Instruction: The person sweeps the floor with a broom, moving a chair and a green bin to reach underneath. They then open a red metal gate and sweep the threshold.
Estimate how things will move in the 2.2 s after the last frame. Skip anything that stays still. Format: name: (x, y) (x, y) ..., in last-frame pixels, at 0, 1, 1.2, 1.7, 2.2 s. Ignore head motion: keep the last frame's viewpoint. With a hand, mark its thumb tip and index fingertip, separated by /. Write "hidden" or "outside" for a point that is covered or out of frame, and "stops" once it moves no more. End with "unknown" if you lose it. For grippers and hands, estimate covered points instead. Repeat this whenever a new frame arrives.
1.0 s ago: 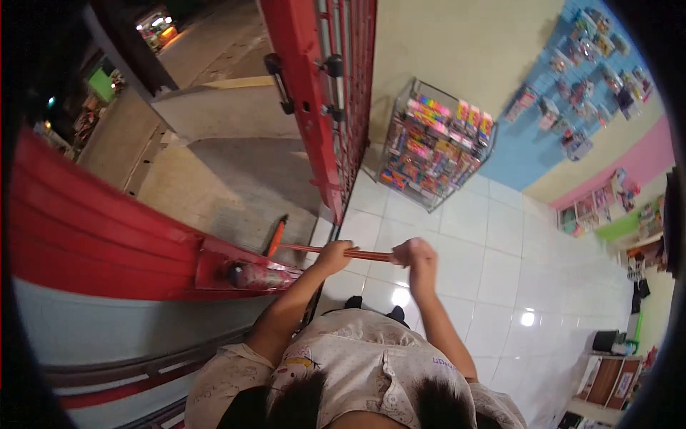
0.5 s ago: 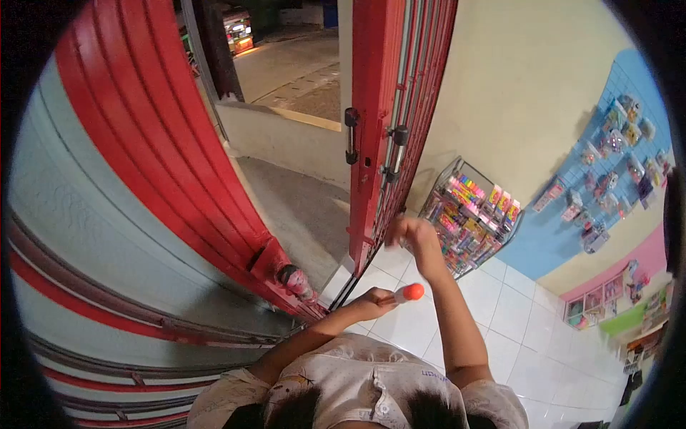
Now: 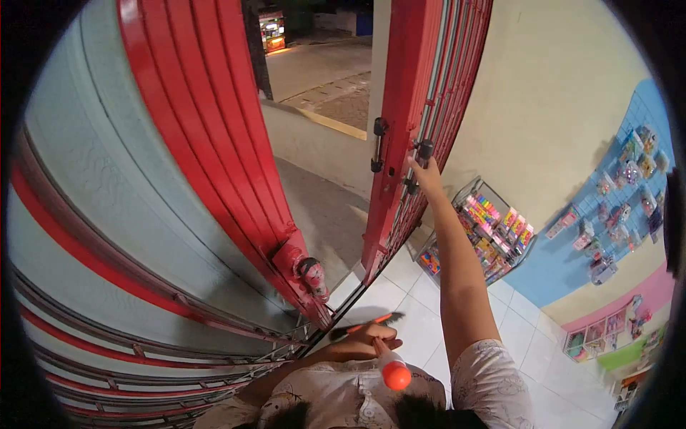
broom with red-orange handle: (382, 347) (355, 342) (350, 337) (330, 335) (350, 321)
red metal folding gate panel: (408, 145) (385, 161) (370, 169) (343, 186) (331, 183)
left hand: (398, 340)/(382, 344) (357, 346)/(351, 346) (356, 342)/(348, 345) (345, 343)/(336, 343) (355, 328)/(346, 328)
right hand: (409, 159)/(420, 159) (383, 190)/(384, 193) (370, 203)/(370, 209) (340, 232)/(341, 236) (329, 245)/(330, 240)

